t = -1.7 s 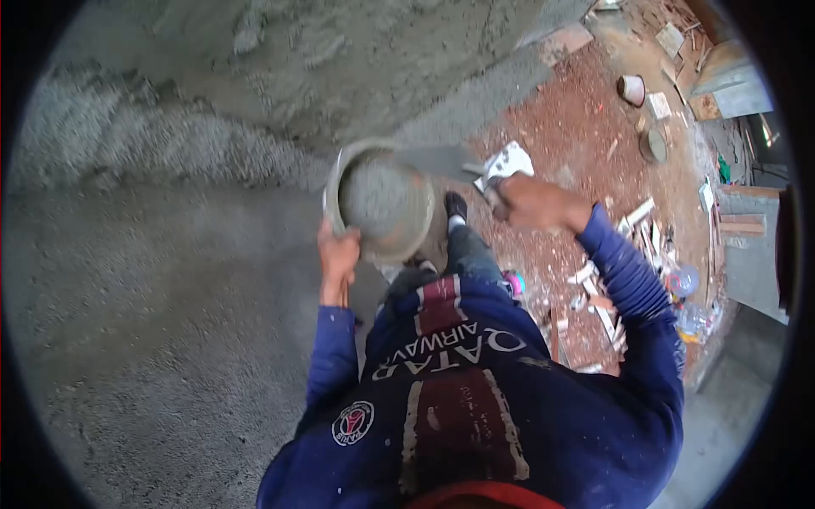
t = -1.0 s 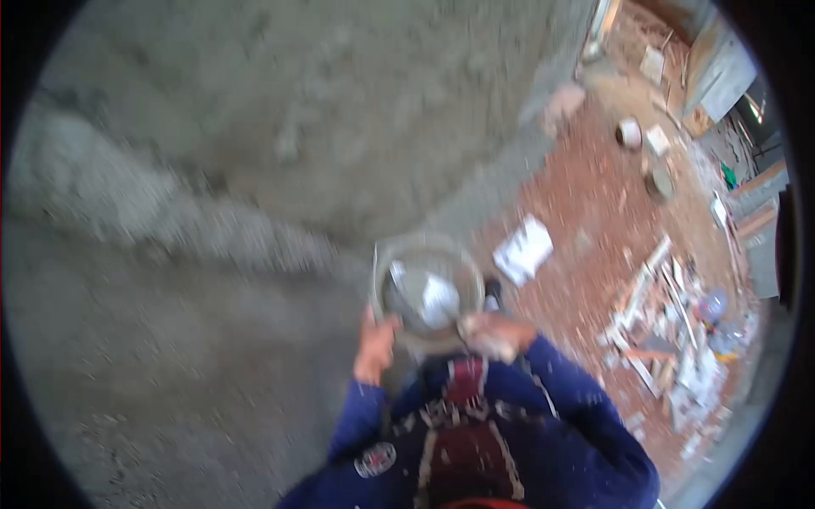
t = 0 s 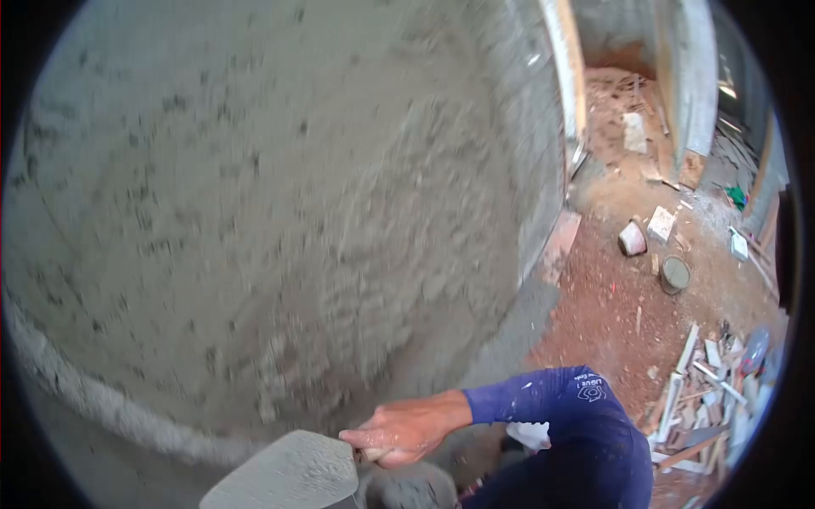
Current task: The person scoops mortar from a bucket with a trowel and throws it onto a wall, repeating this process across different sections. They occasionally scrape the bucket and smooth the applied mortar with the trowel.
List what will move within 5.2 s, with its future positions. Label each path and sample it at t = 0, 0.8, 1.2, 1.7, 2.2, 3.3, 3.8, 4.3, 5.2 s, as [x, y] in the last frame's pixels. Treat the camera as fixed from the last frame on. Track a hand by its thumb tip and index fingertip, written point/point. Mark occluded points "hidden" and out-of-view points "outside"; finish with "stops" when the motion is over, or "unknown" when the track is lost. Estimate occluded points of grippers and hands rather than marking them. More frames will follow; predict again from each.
mortar-coated bucket: [410, 489] [394, 463] [366, 476] [382, 487] [398, 496] [442, 498] [427, 506] outside [410, 506]
steel trowel with wooden handle: [325, 466] [443, 476] [389, 486] [382, 464] [370, 421] outside outside outside outside
left hand: [380, 508]/[370, 503] [374, 461]/[366, 452] [329, 486]/[334, 483] unknown
right hand: [383, 471]/[372, 456] [471, 483]/[477, 480] [422, 501]/[416, 499] unknown

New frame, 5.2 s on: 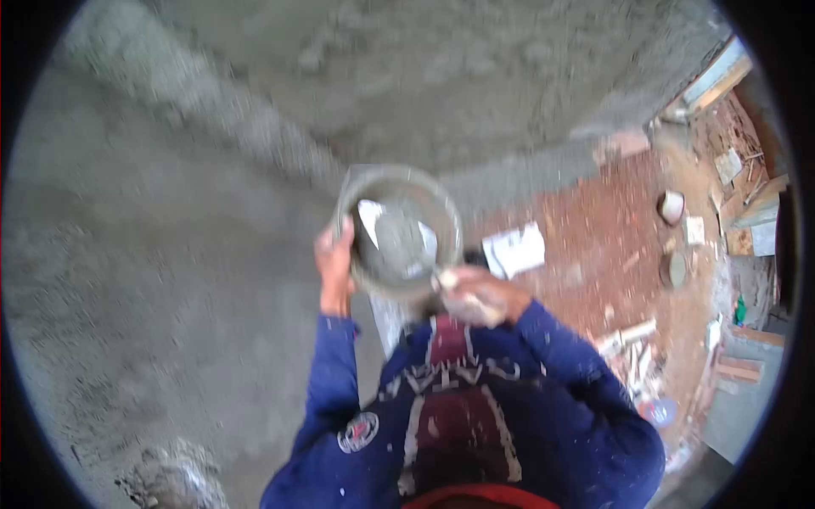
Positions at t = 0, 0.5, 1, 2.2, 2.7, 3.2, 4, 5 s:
mortar-coated bucket: [400, 232] [386, 212] [377, 200] hidden hidden [408, 205] [381, 265] [355, 265]
steel trowel with wooden handle: [420, 258] [425, 188] [431, 77] hidden hidden [470, 167] [427, 289] [276, 254]

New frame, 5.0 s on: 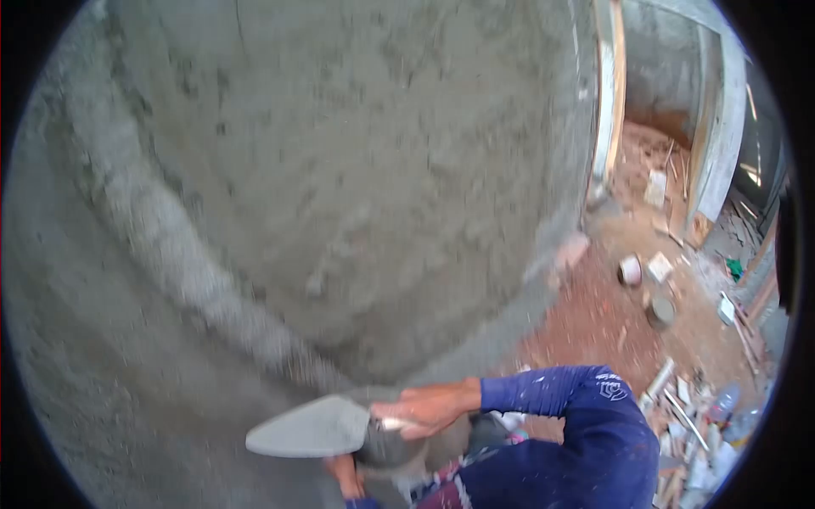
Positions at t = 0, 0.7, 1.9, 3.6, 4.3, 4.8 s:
mortar-coated bucket: [388, 445] [388, 415] [364, 434] [360, 456] [375, 395] [361, 437]
steel trowel with wooden handle: [346, 425] [404, 455] [305, 453] [287, 388] [394, 436] [517, 217]
left hand: [344, 437]/[338, 436] [359, 408]/[357, 396] [330, 452]/[332, 452] [317, 451]/[317, 449] [347, 395]/[342, 385] [322, 436]/[323, 435]
right hand: [399, 394]/[383, 377] [436, 476]/[424, 472] [354, 475]/[345, 462] [352, 370]/[349, 359] [422, 461]/[413, 459] [500, 318]/[489, 267]

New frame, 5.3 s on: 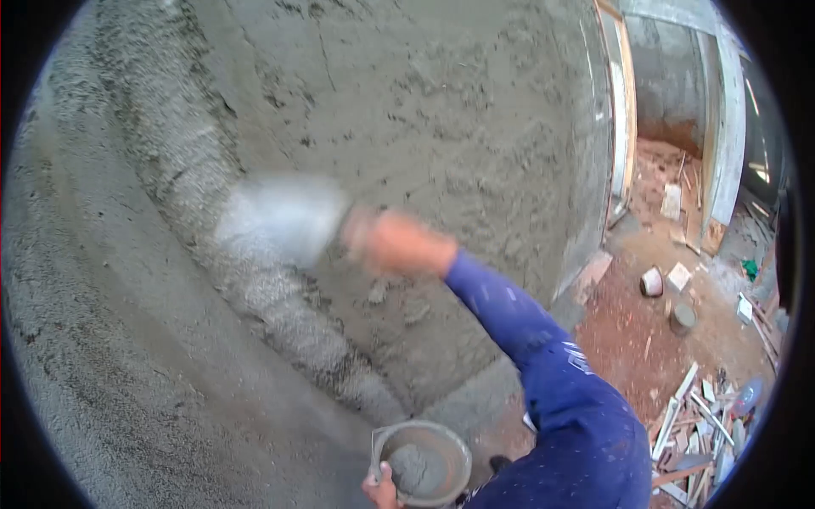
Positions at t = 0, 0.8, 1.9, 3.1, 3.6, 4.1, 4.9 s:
mortar-coated bucket: [423, 463] [429, 389] [408, 444] [413, 400] [408, 454] [406, 447] [425, 393]
steel trowel with wooden handle: [318, 224] [436, 428] [338, 304] [432, 400] [597, 113] [393, 436] [446, 413]
left hand: [382, 460]/[379, 460] [409, 384]/[400, 371] [368, 446]/[365, 446] [373, 415]/[376, 412] [373, 461]/[370, 458] [373, 453]/[368, 451] [390, 413]/[390, 414]
right hand: [386, 257]/[378, 246] [455, 454]/[450, 449] [373, 336]/[375, 322] [467, 408]/[447, 418] [500, 127]/[528, 109] [440, 458]/[433, 441] [475, 411]/[468, 421]

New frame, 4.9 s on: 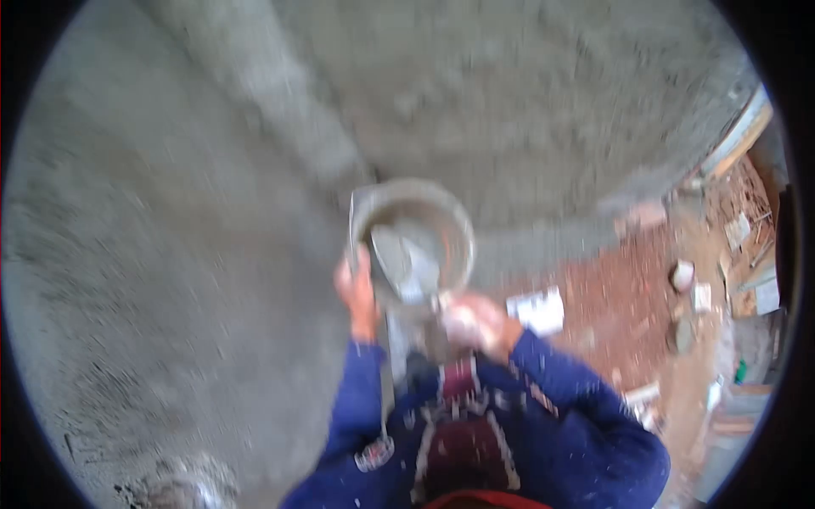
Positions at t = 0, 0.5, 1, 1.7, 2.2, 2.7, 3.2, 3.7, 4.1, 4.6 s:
mortar-coated bucket: [413, 243] [371, 294] [366, 303] [405, 228] [375, 249] [364, 240] [382, 248] [430, 240] [378, 267] [358, 319]
steel trowel with wooden handle: [422, 282] hidden [229, 186] [419, 277] outside hidden [429, 236] [437, 287] [460, 210] outside
left hand: [362, 253]/[364, 252] [333, 290]/[334, 289] [329, 297]/[327, 297] [377, 233]/[366, 216] [329, 248]/[333, 248] [323, 261]/[323, 259] [352, 245]/[344, 229] [413, 243]/[403, 223] [333, 271]/[341, 272] [321, 317]/[324, 313]

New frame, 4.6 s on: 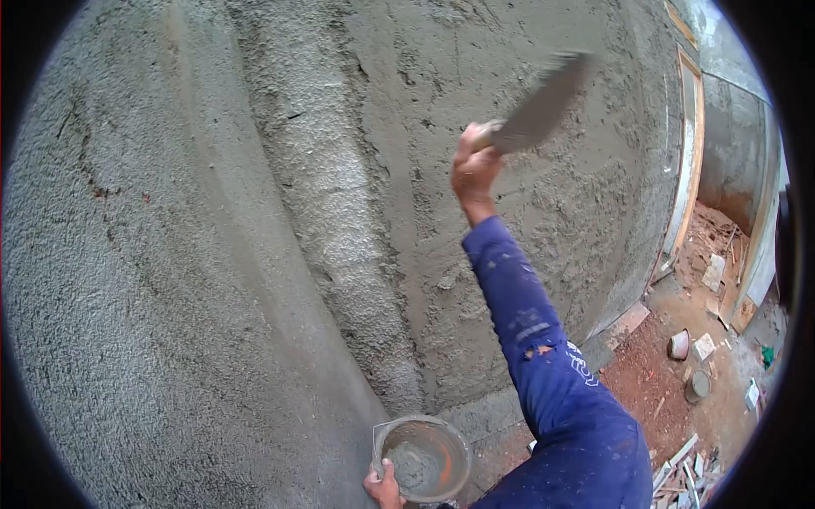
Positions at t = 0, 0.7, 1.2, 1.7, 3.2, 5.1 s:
mortar-coated bucket: [422, 458] [471, 407] [476, 392] [428, 432] [468, 396] [494, 367]
steel trowel with wooden handle: [520, 123] [479, 389] [499, 418] [593, 227] [489, 410] [509, 378]
left hand: [387, 459]/[384, 458] [457, 403]/[446, 390] [446, 390]/[442, 386] [392, 432]/[390, 431] [436, 400]/[433, 398] [458, 362]/[457, 362]
right hand: [461, 142]/[472, 137] [508, 419]/[505, 404] [526, 428]/[511, 434] [559, 286]/[557, 252] [514, 424]/[501, 430] [518, 391]/[517, 389]

